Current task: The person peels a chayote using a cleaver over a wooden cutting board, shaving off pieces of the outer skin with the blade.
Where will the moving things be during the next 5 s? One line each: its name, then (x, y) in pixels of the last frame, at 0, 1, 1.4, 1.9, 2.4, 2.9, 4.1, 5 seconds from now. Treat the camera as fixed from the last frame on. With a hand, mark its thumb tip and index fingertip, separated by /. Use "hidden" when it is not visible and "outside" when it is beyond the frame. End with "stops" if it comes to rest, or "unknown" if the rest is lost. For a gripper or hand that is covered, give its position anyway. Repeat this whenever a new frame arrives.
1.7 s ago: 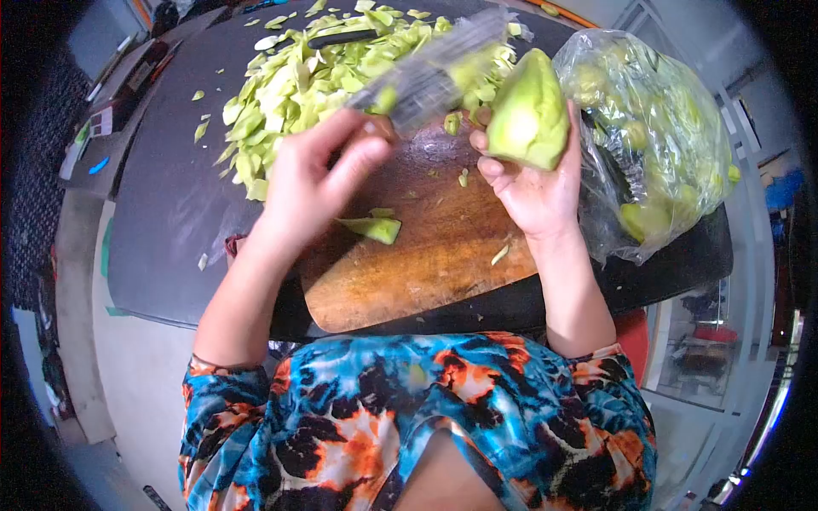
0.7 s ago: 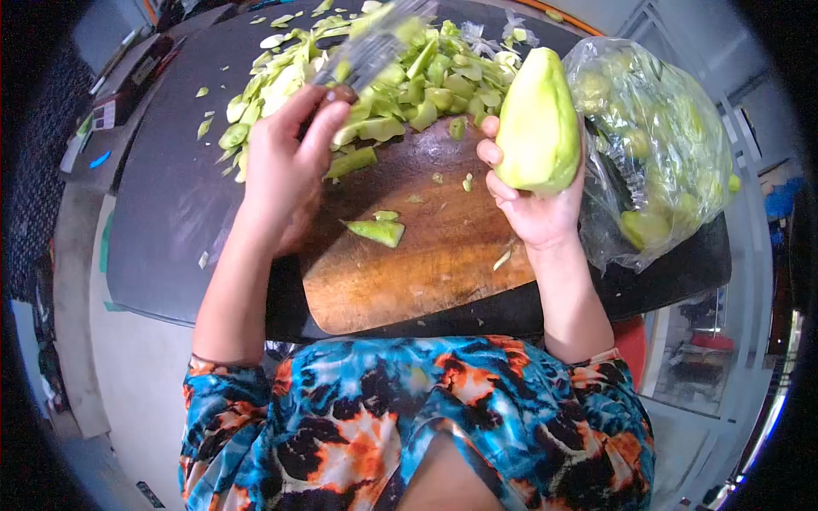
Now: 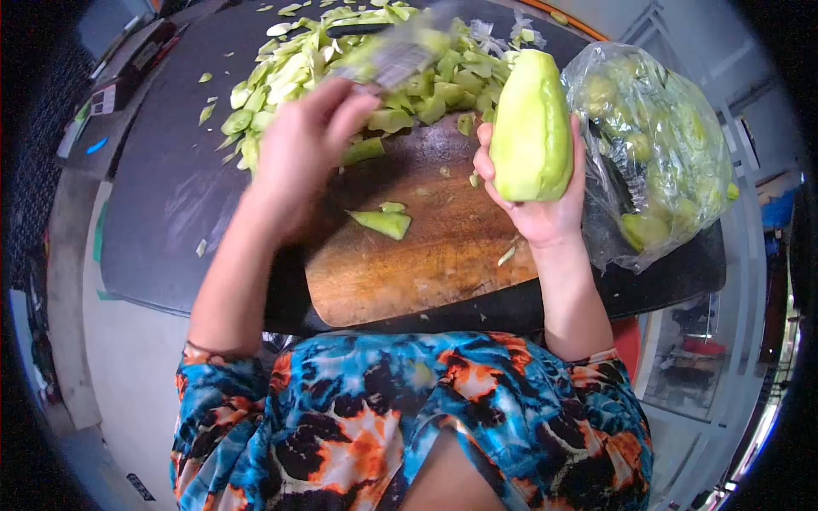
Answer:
pale green chayote: (530, 129) (543, 121) (566, 122) (534, 118) (546, 133) (527, 105) (570, 131) (530, 111)
striped cleaver with wooden handle: (394, 56) (511, 198) (378, 33) (507, 189) (384, 49) (502, 178) (378, 51) (499, 181)
left hand: (367, 104)/(354, 105) (466, 265)/(462, 212) (351, 90)/(349, 89) (467, 261)/(463, 204) (355, 99)/(343, 105) (462, 252)/(455, 198) (350, 99)/(339, 98) (459, 250)/(448, 200)
right hand: (579, 115)/(506, 104) (589, 130)/(531, 110) (603, 121)/(545, 97) (579, 124)/(515, 116) (594, 123)/(518, 108) (576, 121)/(514, 101) (617, 125)/(542, 108) (566, 118)/(508, 104)

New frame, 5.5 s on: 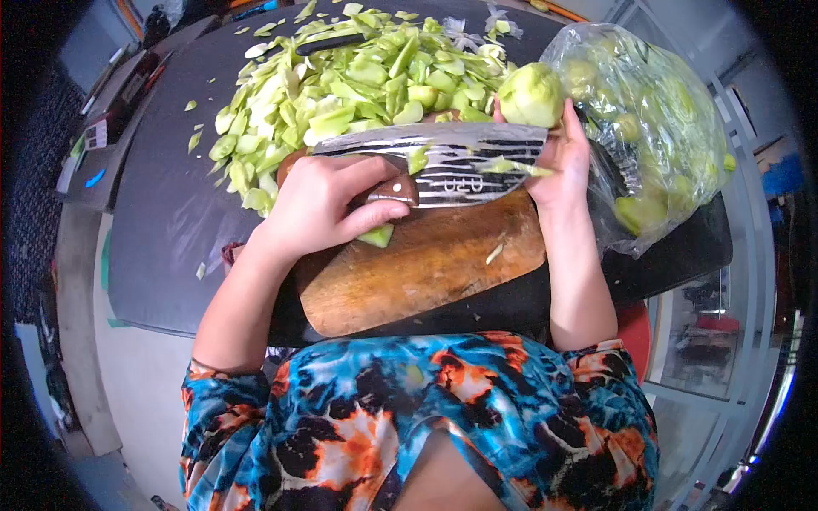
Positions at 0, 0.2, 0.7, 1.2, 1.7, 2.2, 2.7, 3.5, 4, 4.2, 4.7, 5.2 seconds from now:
pale green chayote: (530, 97) (531, 103) (502, 118) (508, 118) (510, 113) (494, 140) (491, 100) (516, 120) (491, 100) (485, 92) (522, 120) (514, 133)
striped cleaver with wooden handle: (432, 161) (455, 176) (478, 193) (469, 182) (461, 171) (394, 104) (462, 168) (350, 74) (469, 168) (456, 157) (388, 71) (422, 123)
left hand: (404, 213)/(391, 187) (415, 239)/(405, 204) (434, 262)/(428, 211) (434, 252)/(426, 198) (430, 237)/(415, 186) (386, 159)/(366, 141) (436, 243)/(419, 196) (337, 119)/(324, 117) (444, 237)/(428, 191) (436, 227)/(419, 183) (352, 127)/(340, 131) (398, 180)/(379, 163)
right hand: (567, 96)/(524, 81) (575, 99)/(520, 87) (557, 111)/(472, 103) (550, 115)/(492, 101) (546, 110)/(497, 95) (538, 117)/(476, 107) (537, 110)/(475, 95) (553, 105)/(491, 95) (535, 117)/(485, 99) (540, 124)/(485, 105) (563, 105)/(500, 93) (551, 115)/(489, 101)

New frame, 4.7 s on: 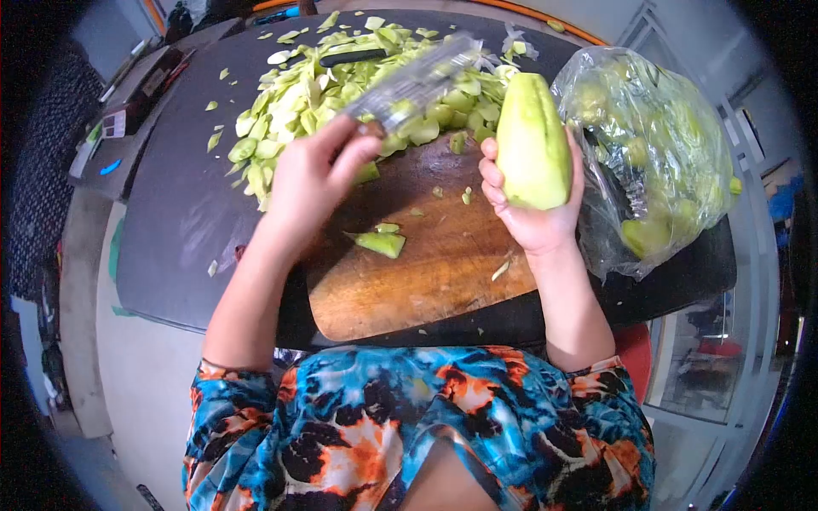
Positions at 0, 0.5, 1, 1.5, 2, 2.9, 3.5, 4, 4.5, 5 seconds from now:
pale green chayote: (533, 143) (525, 155) (522, 132) (524, 142) (537, 144) (524, 123) (514, 117) (515, 106) (528, 107) (542, 138)
striped cleaver with wooden handle: (409, 89) (439, 142) (433, 108) (503, 214) (397, 73) (461, 177) (478, 186) (459, 169) (468, 172) (425, 139)
left hand: (372, 141)/(360, 144) (413, 194)/(396, 177) (403, 172)/(387, 161) (470, 283)/(465, 232) (376, 136)/(364, 132) (436, 231)/(420, 201) (454, 254)/(437, 212) (434, 228)/(419, 197) (441, 238)/(421, 202) (402, 186)/(389, 172)
right hand: (572, 129)/(513, 117) (561, 139)/(503, 123) (562, 131)/(518, 110) (566, 134)/(497, 129) (585, 134)/(515, 115) (568, 138)/(517, 114) (560, 136)/(504, 118) (560, 140)/(510, 119) (584, 136)/(519, 113) (583, 132)/(528, 119)

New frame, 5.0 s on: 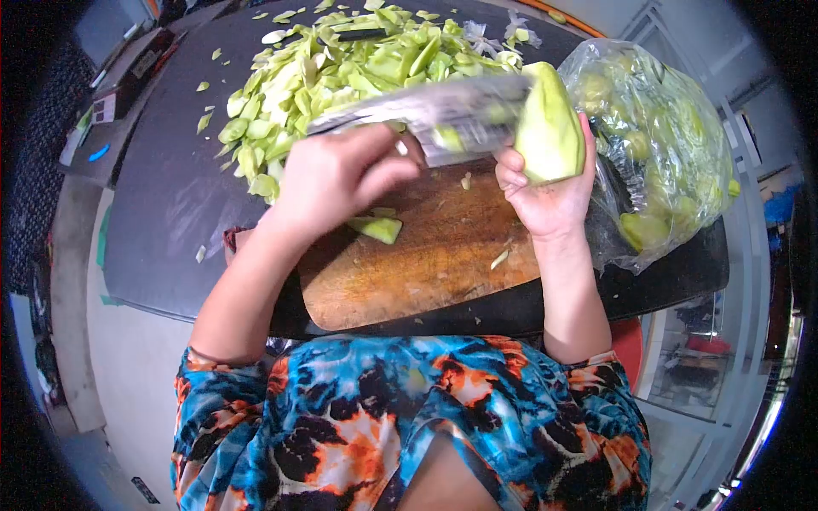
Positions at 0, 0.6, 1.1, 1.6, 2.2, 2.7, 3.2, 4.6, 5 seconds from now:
pale green chayote: (550, 125) (531, 121) (490, 106) (514, 137) (498, 132) (520, 135) (542, 126) (544, 119) (489, 154)
striped cleaver with wooden handle: (428, 120) (494, 193) (477, 154) (423, 74) (392, 55) (508, 212) (500, 196) (453, 140) (452, 109)
left hand: (403, 168)/(388, 154) (458, 262)/(446, 213) (450, 216)/(430, 180) (385, 127)/(371, 127) (350, 98)/(375, 134) (468, 284)/(470, 230) (463, 267)/(456, 208) (430, 199)/(411, 166) (425, 174)/(407, 154)
right hand: (591, 122)/(537, 105) (582, 124)/(518, 109) (539, 134)/(480, 123) (560, 118)/(489, 120) (542, 120)/(485, 114) (556, 124)/(497, 122) (575, 121)/(528, 111) (574, 118)/(532, 95) (531, 130)/(469, 127)

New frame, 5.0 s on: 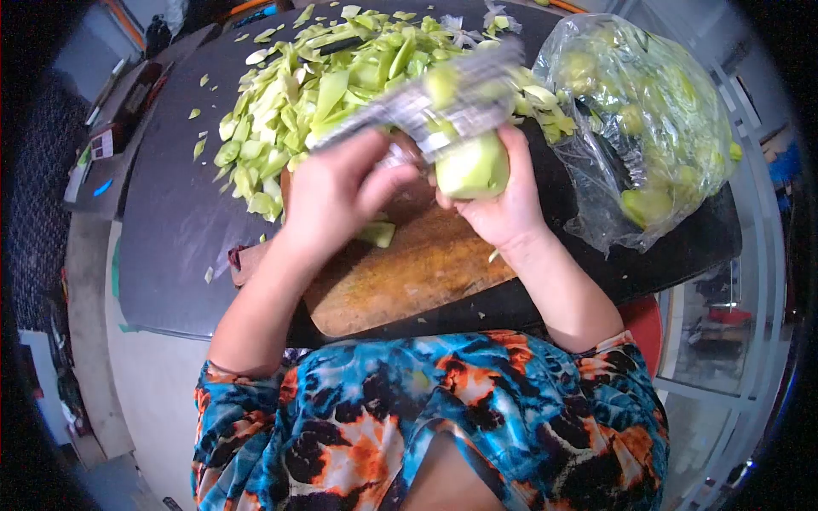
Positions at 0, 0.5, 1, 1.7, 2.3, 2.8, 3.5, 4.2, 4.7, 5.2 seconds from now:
pale green chayote: (469, 147) (497, 91) (487, 129) (492, 86) (502, 117) (486, 97) (451, 145) (471, 94) (490, 117) (485, 87)
striped cleaver with wooden handle: (424, 107) (457, 159) (341, 56) (442, 154) (411, 87) (455, 174) (374, 75) (447, 165) (337, 50) (441, 159)
left hand: (406, 175)/(387, 158) (436, 226)/(415, 192) (323, 117)/(318, 118) (423, 225)/(402, 189) (373, 153)/(361, 149) (429, 237)/(412, 200) (359, 129)/(342, 128) (424, 234)/(404, 194) (316, 111)/(313, 115) (419, 226)/(401, 193)
right hand: (508, 117)/(446, 123) (534, 114)/(487, 101) (535, 104)/(451, 103) (512, 126)/(472, 109) (537, 105)/(477, 100) (541, 99)/(470, 98) (499, 112)/(427, 142) (511, 112)/(462, 106) (549, 99)/(460, 104) (539, 108)/(485, 92)

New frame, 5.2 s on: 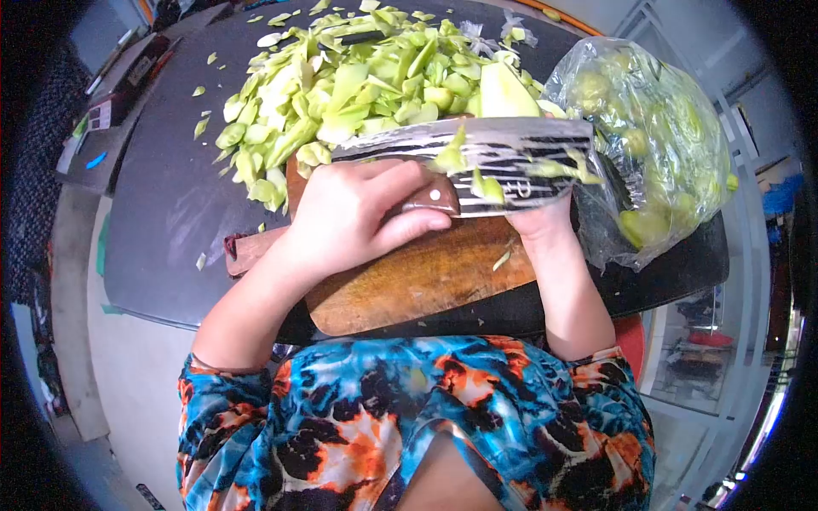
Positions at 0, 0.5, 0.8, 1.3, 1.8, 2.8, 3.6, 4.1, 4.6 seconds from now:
pale green chayote: (507, 98) (504, 109) (507, 109) (503, 107) (502, 106) (497, 100) (501, 134) (489, 137) (494, 105)
striped cleaver with wooden handle: (465, 165) (444, 142) (449, 142) (446, 141) (468, 173) (461, 157) (409, 70) (370, 86) (468, 175)
left hand: (437, 230)/(421, 194) (422, 201)/(405, 164) (426, 204)/(408, 173) (424, 201)/(408, 174) (442, 241)/(428, 193) (432, 220)/(414, 185) (371, 125)/(362, 125) (349, 123)/(338, 91) (436, 235)/(452, 197)
right hand: (557, 125)/(508, 104) (547, 126)/(499, 109) (551, 126)/(506, 108) (548, 128)/(502, 116) (550, 118)/(492, 104) (552, 134)/(504, 118) (539, 116)/(489, 114) (512, 139)/(472, 111) (540, 123)/(495, 105)

